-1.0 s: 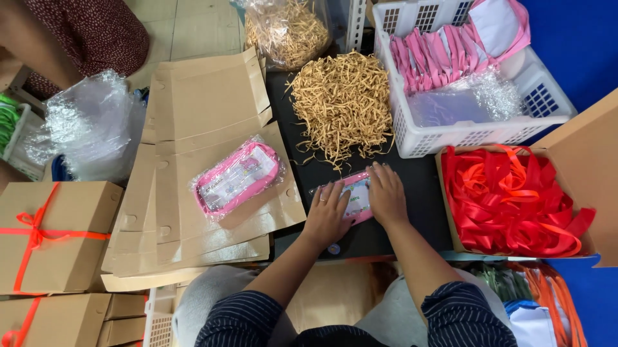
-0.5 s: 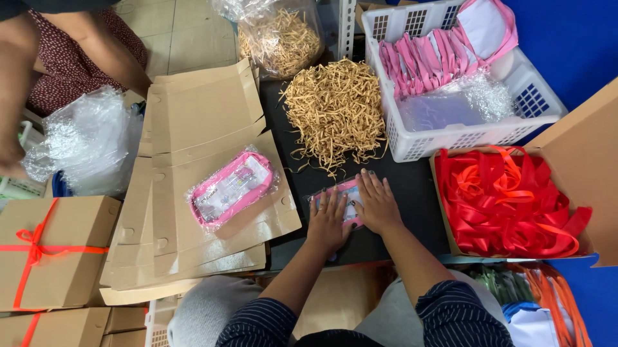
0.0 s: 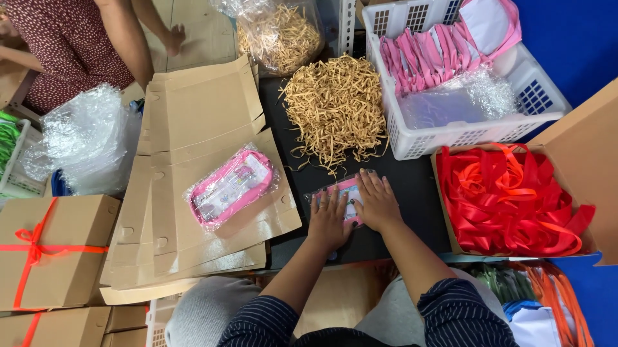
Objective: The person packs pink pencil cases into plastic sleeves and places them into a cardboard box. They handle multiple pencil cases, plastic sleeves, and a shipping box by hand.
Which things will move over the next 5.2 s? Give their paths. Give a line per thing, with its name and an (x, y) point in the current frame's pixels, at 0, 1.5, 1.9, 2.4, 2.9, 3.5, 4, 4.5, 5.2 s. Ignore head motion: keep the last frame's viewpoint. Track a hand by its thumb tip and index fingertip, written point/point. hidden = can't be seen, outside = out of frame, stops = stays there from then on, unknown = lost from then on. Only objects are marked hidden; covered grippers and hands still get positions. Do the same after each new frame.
pink pencil case with blue floral label: (348, 202) (349, 199) (349, 201) (230, 179) (237, 181) stops
left hand: (353, 222)/(345, 195) (355, 223)/(335, 192) (325, 213)/(324, 194) (201, 200)/(196, 173) (231, 196)/(219, 175) (234, 199)/(222, 181) (233, 200)/(223, 181) (235, 200)/(223, 181) (223, 200)/(179, 204)
right hand: (354, 201)/(357, 177) (367, 184)/(384, 163) (368, 175)/(374, 168) (246, 149)/(238, 139) (231, 181)/(226, 161) (230, 184)/(227, 167) (230, 184)/(227, 168) (229, 184)/(228, 168) (263, 160)/(277, 141)

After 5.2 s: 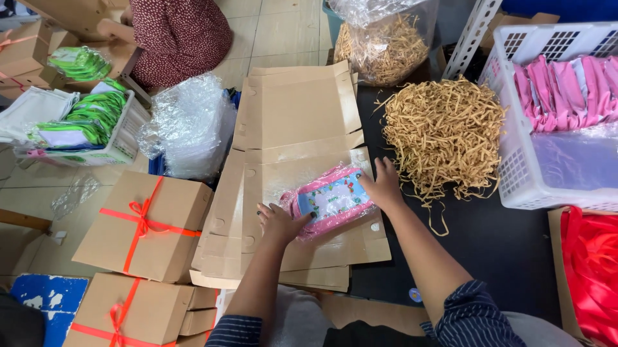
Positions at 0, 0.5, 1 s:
pink pencil case with blue floral label: (331, 199) (330, 203) (427, 246)
pink pencil case pack in clear sleeve: (326, 208) (329, 213) (430, 257)
left hand: (317, 213)/(269, 206) (329, 215)/(302, 194) (408, 259)/(395, 222)
right hand: (360, 179)/(375, 160) (352, 210)/(368, 190) (459, 253)/(473, 222)

